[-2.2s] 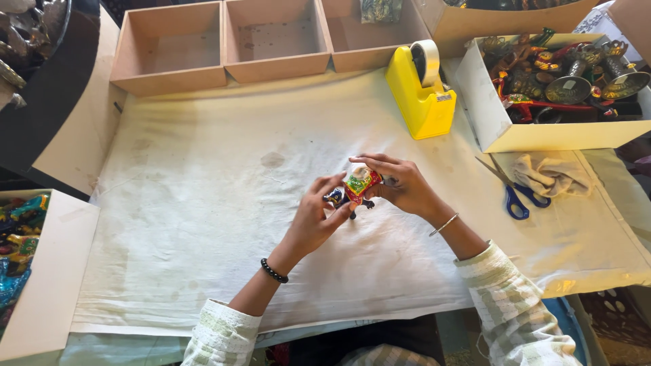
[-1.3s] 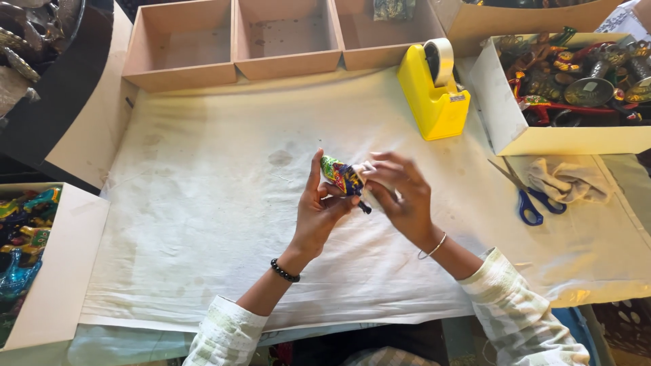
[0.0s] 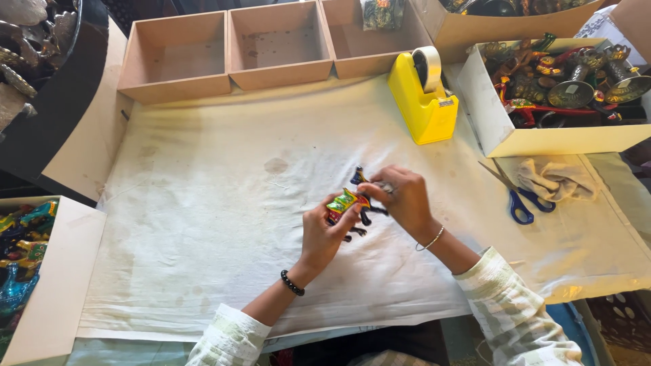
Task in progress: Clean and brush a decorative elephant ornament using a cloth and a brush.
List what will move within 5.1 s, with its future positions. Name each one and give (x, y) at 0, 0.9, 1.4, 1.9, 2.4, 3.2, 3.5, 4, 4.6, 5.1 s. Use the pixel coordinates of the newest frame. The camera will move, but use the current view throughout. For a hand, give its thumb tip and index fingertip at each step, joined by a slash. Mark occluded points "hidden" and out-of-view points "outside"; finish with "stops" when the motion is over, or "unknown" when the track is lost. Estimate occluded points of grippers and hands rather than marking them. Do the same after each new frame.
dark blue painted camel figurine: (349, 207) (333, 212) (334, 209) (342, 207) (342, 197) (343, 208) (348, 206) stops
small white cleaning cloth: (384, 187) (340, 194) (341, 191) (351, 185) (352, 186) (350, 201) (351, 186) (344, 195) (345, 190) (368, 183)
left hand: (357, 205)/(352, 195) (305, 186)/(339, 190) (303, 185)/(336, 187) (328, 190)/(342, 188) (349, 217)/(364, 197) (355, 225)/(333, 169) stops
right hand: (363, 184)/(374, 180) (349, 214)/(339, 198) (350, 208)/(340, 198) (363, 193)/(352, 186) (368, 184)/(364, 176) (367, 205)/(346, 206) (375, 190)/(350, 193) (366, 210)/(342, 208) (372, 204)/(346, 203) (387, 192)/(364, 184)

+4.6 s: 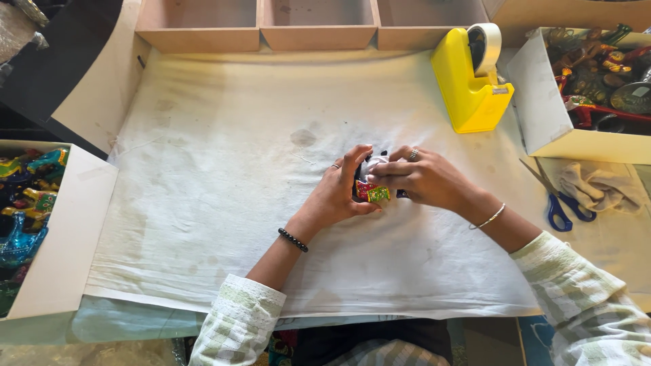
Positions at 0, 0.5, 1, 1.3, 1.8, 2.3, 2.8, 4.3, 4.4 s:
dark blue painted camel figurine: (372, 188) (375, 185) (374, 184) (378, 190) (375, 186) (373, 182) (366, 178) (356, 162) (361, 163)
small white cleaning cloth: (373, 169) (397, 165) (401, 180) (406, 194) (398, 186) (397, 191) (379, 173) (350, 182) (353, 182)
left hand: (381, 212)/(367, 147) (380, 212)/(368, 148) (376, 207)/(373, 149) (372, 209)/(381, 158) (366, 204)/(375, 161) (365, 202)/(371, 153) (366, 197)/(367, 149) (346, 157)/(373, 156) (342, 154)/(372, 154)
right hand: (400, 188)/(374, 183) (415, 177)/(394, 166) (407, 207)/(395, 189) (410, 215)/(393, 199) (408, 200)/(389, 193) (406, 209)/(390, 195) (391, 179)/(387, 154) (359, 191)/(367, 146) (366, 187)/(366, 149)

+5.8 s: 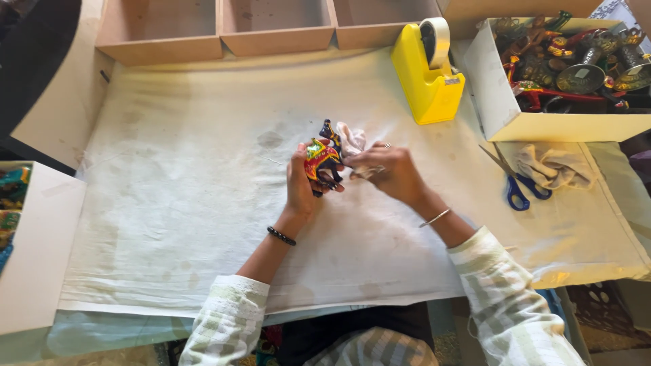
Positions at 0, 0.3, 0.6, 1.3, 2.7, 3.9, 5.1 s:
dark blue painted camel figurine: (324, 162) (331, 161) (335, 165) (363, 166) (365, 170) (376, 184) (375, 169)
small white cleaning cloth: (353, 149) (365, 157) (348, 174) (381, 171) (384, 157) (392, 163) (396, 141)
left hand: (298, 145)/(328, 142) (307, 152)/(332, 144) (314, 151)/(332, 148) (362, 178)/(357, 153) (352, 178)/(358, 158) (366, 199)/(387, 189) (371, 190)/(357, 148)
right hand: (365, 172)/(349, 157) (388, 146)/(378, 137) (352, 175)/(341, 143) (378, 145)/(374, 140) (377, 143)/(370, 145) (384, 137)/(369, 139) (396, 139)/(393, 127)

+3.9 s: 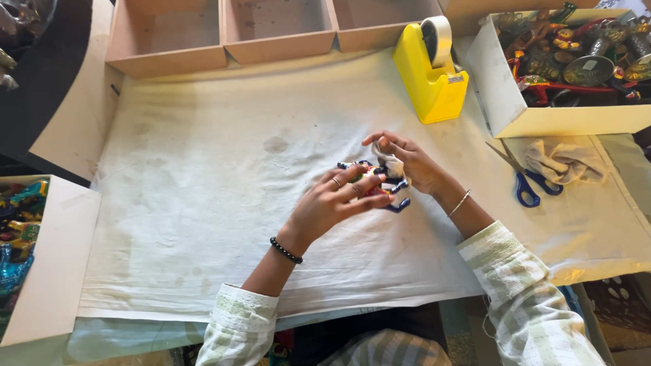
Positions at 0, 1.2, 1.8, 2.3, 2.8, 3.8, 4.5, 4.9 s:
dark blue painted camel figurine: (374, 184) (373, 169) (362, 168) (358, 169) (365, 168) (363, 173) (355, 177) (358, 171)
small white cleaning cloth: (391, 163) (394, 140) (389, 162) (401, 152) (392, 152) (403, 145) (381, 188) (402, 146)
left hand: (366, 199)/(385, 189) (369, 190)/(354, 149) (335, 162)/(353, 188) (346, 169)/(338, 136) (343, 184)/(369, 171) (363, 193)/(366, 157) (331, 157)/(358, 188) (353, 188)/(358, 157)
right hand: (382, 137)/(368, 139) (394, 138)/(391, 126) (401, 145)/(399, 143) (387, 150)/(398, 143) (390, 135)/(385, 133) (411, 134)/(409, 130) (371, 188)/(371, 191) (394, 146)/(397, 133)

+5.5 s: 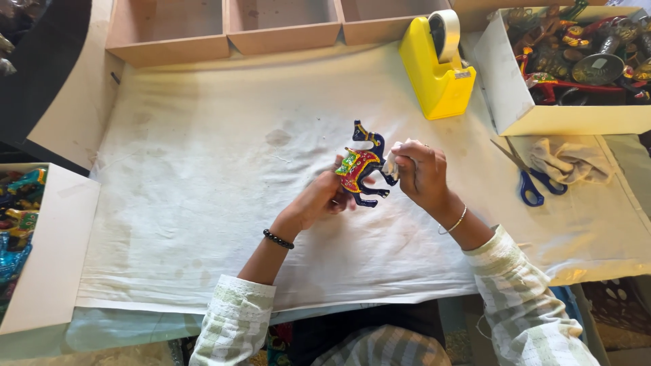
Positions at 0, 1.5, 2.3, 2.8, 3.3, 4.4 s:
dark blue painted camel figurine: (360, 168) (349, 169) (342, 163) (340, 166) (345, 170) (349, 166)
small white cleaning cloth: (397, 159) (363, 169) (376, 147) (342, 148) (348, 149) (390, 140)
left hand: (335, 159)/(364, 179) (357, 173)/(345, 156) (355, 166)/(335, 151) (352, 170)/(330, 147) (355, 171)/(340, 143) (356, 176)/(341, 138)
right hand: (396, 151)/(401, 145) (373, 168)/(360, 157) (388, 156)/(382, 151) (364, 170)/(346, 159) (370, 164)/(350, 149) (393, 149)/(391, 141)

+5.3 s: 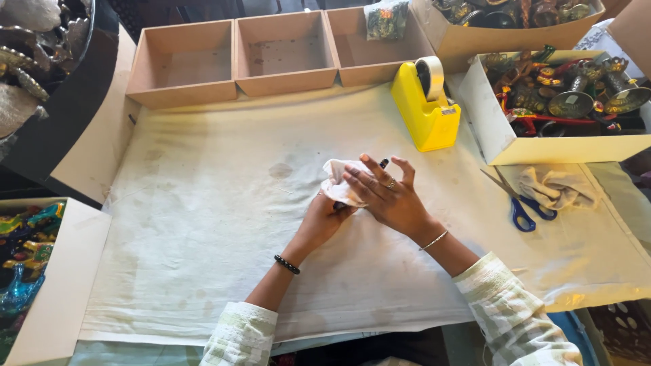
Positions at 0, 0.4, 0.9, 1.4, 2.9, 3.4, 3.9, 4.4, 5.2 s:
dark blue painted camel figurine: (348, 195) (345, 200) (345, 203) (348, 217) (349, 198) (341, 196) (365, 193) (370, 201) (361, 222)
small white cleaning cloth: (344, 182) (335, 181) (335, 206) (362, 205) (362, 176) (360, 177) (360, 164) (376, 175) (347, 209)
left hand: (355, 208)/(353, 194) (318, 181)/(347, 178) (300, 184)/(351, 181) (325, 195)/(368, 200) (354, 213)/(360, 194) (346, 195)/(352, 183) (349, 203)/(331, 165) (357, 198)/(369, 191) (364, 221)/(364, 207)
right hand: (361, 192)/(346, 179) (365, 197)/(344, 176) (336, 234)/(325, 204) (365, 200)/(361, 184) (357, 213)/(362, 188) (371, 192)/(374, 184) (374, 196)/(365, 169) (387, 169)/(376, 170) (361, 200)/(345, 187)

